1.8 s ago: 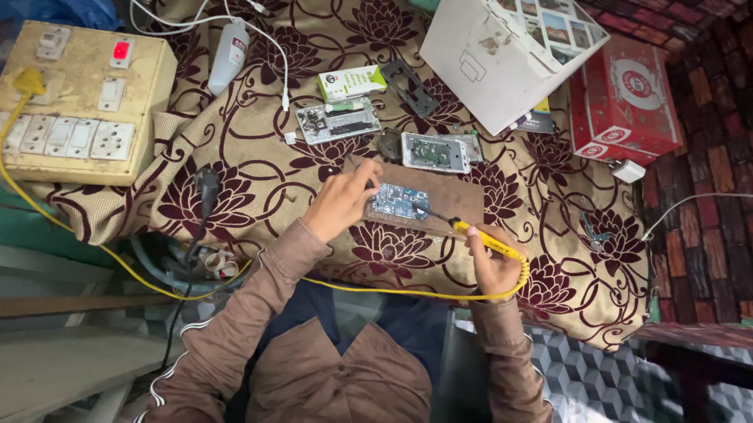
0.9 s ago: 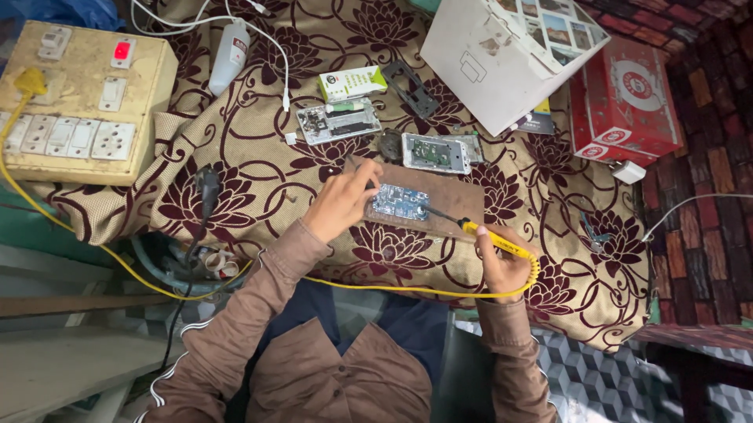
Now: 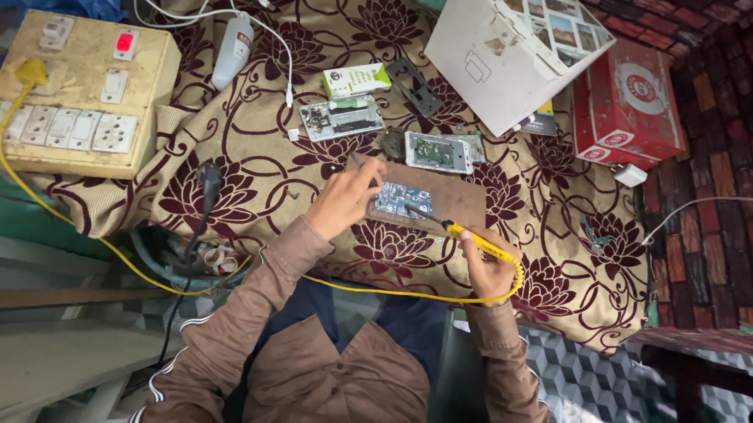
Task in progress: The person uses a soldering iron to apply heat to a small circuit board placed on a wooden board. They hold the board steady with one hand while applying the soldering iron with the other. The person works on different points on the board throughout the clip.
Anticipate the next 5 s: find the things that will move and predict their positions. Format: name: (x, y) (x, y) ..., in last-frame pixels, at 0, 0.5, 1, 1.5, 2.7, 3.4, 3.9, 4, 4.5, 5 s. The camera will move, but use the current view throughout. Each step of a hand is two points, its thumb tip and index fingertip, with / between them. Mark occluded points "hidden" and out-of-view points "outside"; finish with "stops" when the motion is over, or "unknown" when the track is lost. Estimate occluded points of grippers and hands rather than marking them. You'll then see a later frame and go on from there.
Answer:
yellow soldering iron: (465, 235) (463, 236) (463, 237) (460, 239) (494, 233) (493, 236) (479, 224) (478, 222) (471, 229) (481, 228)
left hand: (377, 188)/(381, 169) (378, 188)/(382, 169) (378, 188)/(382, 169) (379, 188)/(383, 168) (374, 192)/(386, 170) (380, 185)/(380, 168) (373, 173)/(374, 159) (373, 174)/(373, 161) (373, 177)/(376, 162) (376, 179)/(377, 165)
right hand: (464, 234)/(465, 229) (463, 235)/(463, 232) (463, 235)/(463, 232) (459, 238)/(458, 234) (494, 231)/(496, 225) (493, 232)/(495, 231) (476, 224)/(478, 216) (473, 221)/(476, 213) (468, 228)/(472, 223) (480, 229)/(482, 225)

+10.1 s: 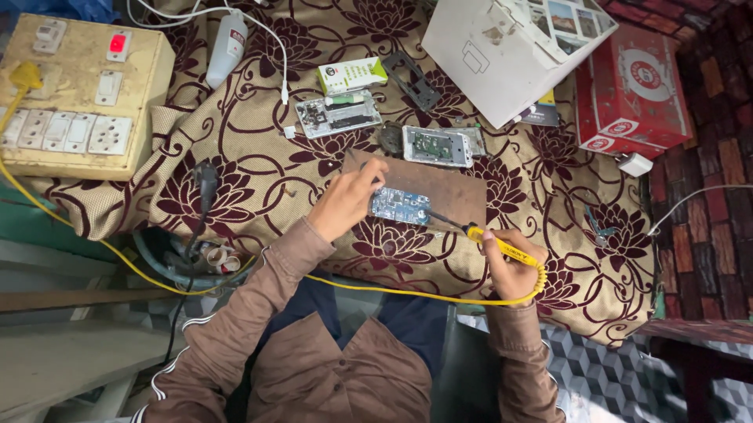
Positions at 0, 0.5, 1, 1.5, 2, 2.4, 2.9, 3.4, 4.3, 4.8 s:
yellow soldering iron: (486, 239) (482, 239) (483, 241) (487, 240) (501, 234) (504, 231) (481, 234) (473, 237) (487, 197) (483, 188)
thin metal tweezers: (358, 162) (358, 162) (359, 162) (360, 162) (360, 162) (361, 163) (362, 165) (373, 187) (381, 187) (381, 187)
left hand: (372, 187)/(383, 167) (372, 186)/(383, 167) (371, 185)/(384, 165) (372, 185)/(385, 166) (373, 185)/(384, 166) (377, 179)/(379, 164) (380, 186)/(379, 173) (390, 195)/(391, 184) (377, 203)/(394, 183) (376, 203)/(395, 181)
right hand: (487, 233)/(486, 236) (482, 235)/(482, 238) (483, 235)/(482, 239) (487, 233)/(486, 236) (504, 230)/(502, 231) (508, 229)/(505, 227) (482, 234)/(479, 226) (475, 236)/(471, 231) (490, 190)/(487, 203) (484, 184)/(483, 193)

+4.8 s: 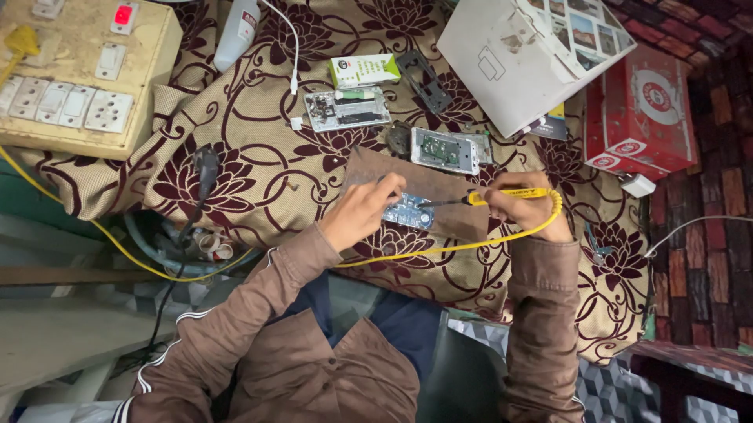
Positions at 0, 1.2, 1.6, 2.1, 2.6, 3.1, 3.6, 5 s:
yellow soldering iron: (487, 197) (487, 213) (489, 227) (491, 237) (477, 243) (476, 248) (476, 247) (484, 247)
right hand: (490, 193)/(487, 202) (487, 212)/(486, 221) (495, 220)/(484, 226) (490, 237)/(488, 228) (476, 243)/(474, 241) (481, 246)/(473, 253) (478, 245)/(472, 249) (491, 245)/(481, 247)

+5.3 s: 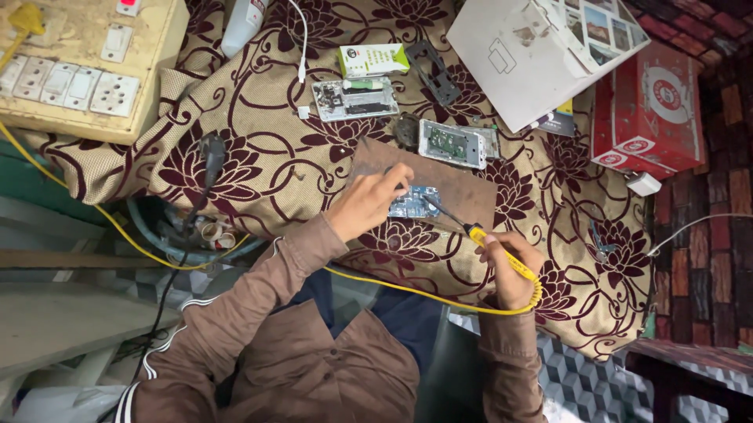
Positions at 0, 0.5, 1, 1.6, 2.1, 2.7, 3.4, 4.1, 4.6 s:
yellow soldering iron: (486, 241) (473, 241) (471, 241) (468, 243) (472, 242) (474, 243) stops
right hand: (490, 241)/(483, 240) (474, 240)/(469, 237) (467, 245)/(470, 236) (466, 246)/(469, 238) (469, 246)/(472, 237) (472, 247)/(476, 237) stops

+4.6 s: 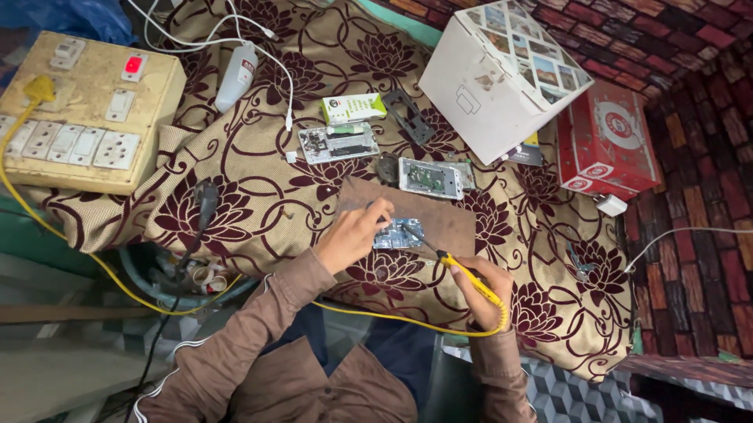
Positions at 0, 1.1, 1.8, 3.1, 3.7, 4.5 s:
yellow soldering iron: (456, 267) (472, 263) (468, 261) (462, 263) stops
right hand: (454, 269)/(452, 263) (472, 264)/(470, 258) (469, 262)/(466, 256) (465, 260)/(459, 261) (469, 260)/(465, 258) (458, 263)/(461, 256)

